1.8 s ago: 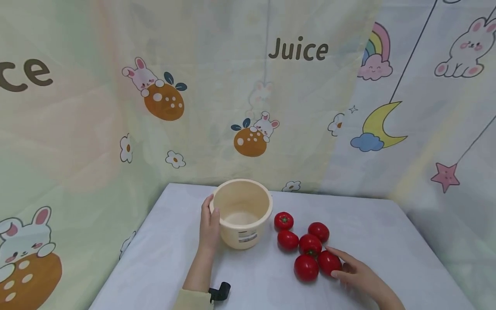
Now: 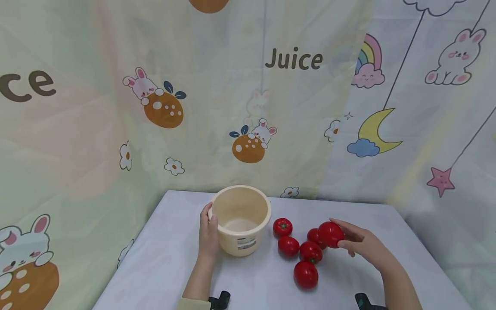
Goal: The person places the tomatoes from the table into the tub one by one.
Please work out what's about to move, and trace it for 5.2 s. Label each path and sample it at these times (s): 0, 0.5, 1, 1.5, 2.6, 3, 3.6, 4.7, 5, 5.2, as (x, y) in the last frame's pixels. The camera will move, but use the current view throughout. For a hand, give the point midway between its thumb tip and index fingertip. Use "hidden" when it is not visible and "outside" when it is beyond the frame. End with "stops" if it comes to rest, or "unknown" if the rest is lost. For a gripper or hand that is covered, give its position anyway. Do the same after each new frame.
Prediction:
red tomato: (330, 234) (305, 213) (268, 202) (249, 209) (244, 227) stops
right hand: (338, 234) (312, 211) (273, 200) (248, 208) (232, 218) (236, 209) (281, 209) (327, 230) (324, 233) (323, 235)

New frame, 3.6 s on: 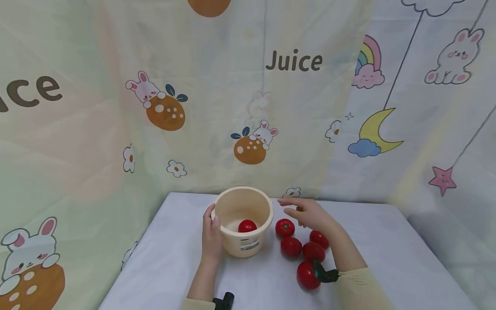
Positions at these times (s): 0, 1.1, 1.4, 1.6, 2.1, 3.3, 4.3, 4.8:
red tomato: (319, 239) (319, 239) (319, 239) (320, 237) (320, 237) (317, 214) (288, 198) (267, 206)
right hand: (282, 209) (329, 230) (326, 233) (325, 235) (325, 235) (323, 211) (295, 195) (271, 202)

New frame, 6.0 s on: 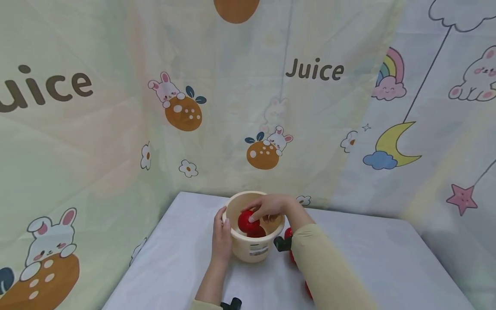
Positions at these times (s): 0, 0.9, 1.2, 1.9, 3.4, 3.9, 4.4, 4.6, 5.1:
red tomato: (248, 220) (245, 235) hidden hidden hidden hidden hidden hidden hidden
red tomato: (324, 263) (324, 263) (324, 263) (324, 263) (332, 262) (332, 262) (332, 253) (332, 247) (329, 227)
right hand: (248, 218) (246, 216) (254, 212) (297, 216) (334, 260) (335, 258) (335, 249) (335, 242) (333, 225)

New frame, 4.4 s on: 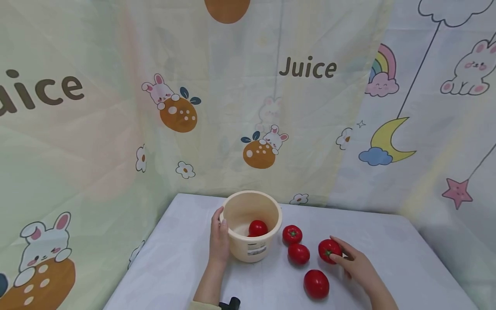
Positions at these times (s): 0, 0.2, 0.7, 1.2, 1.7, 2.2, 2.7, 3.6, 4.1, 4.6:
red tomato: (330, 251) (329, 244) (326, 225) (317, 207) (299, 202) (277, 200) (264, 204) (245, 215) (237, 230) (237, 230)
right hand: (332, 247) (332, 240) (330, 222) (320, 205) (302, 200) (278, 197) (263, 202) (243, 213) (241, 212) (254, 207)

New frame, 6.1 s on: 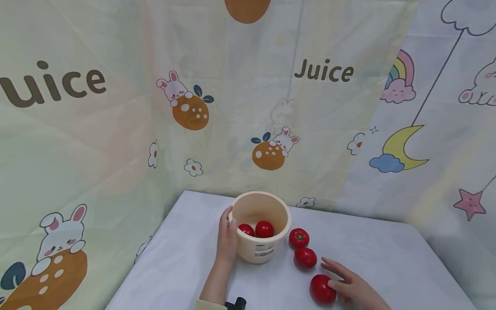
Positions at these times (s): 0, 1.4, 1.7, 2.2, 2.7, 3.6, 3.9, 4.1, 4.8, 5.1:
red tomato: (322, 288) (323, 286) (325, 279) (321, 248) (309, 222) (273, 207) (259, 209) (255, 212) (257, 223) (258, 223)
right hand: (327, 271) (327, 280) (328, 273) (325, 244) (312, 217) (273, 201) (258, 204) (253, 207) (249, 215) (249, 215)

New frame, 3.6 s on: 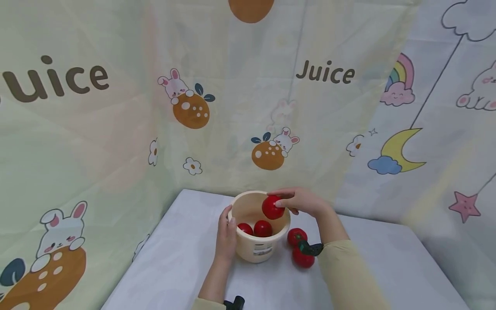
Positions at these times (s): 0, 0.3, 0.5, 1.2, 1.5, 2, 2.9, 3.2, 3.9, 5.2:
red tomato: (273, 207) (259, 209) (255, 212) (256, 223) stops
right hand: (274, 201) (258, 203) (253, 206) (249, 214) (248, 214) (259, 206) (314, 244) (314, 252) (310, 257) (311, 251)

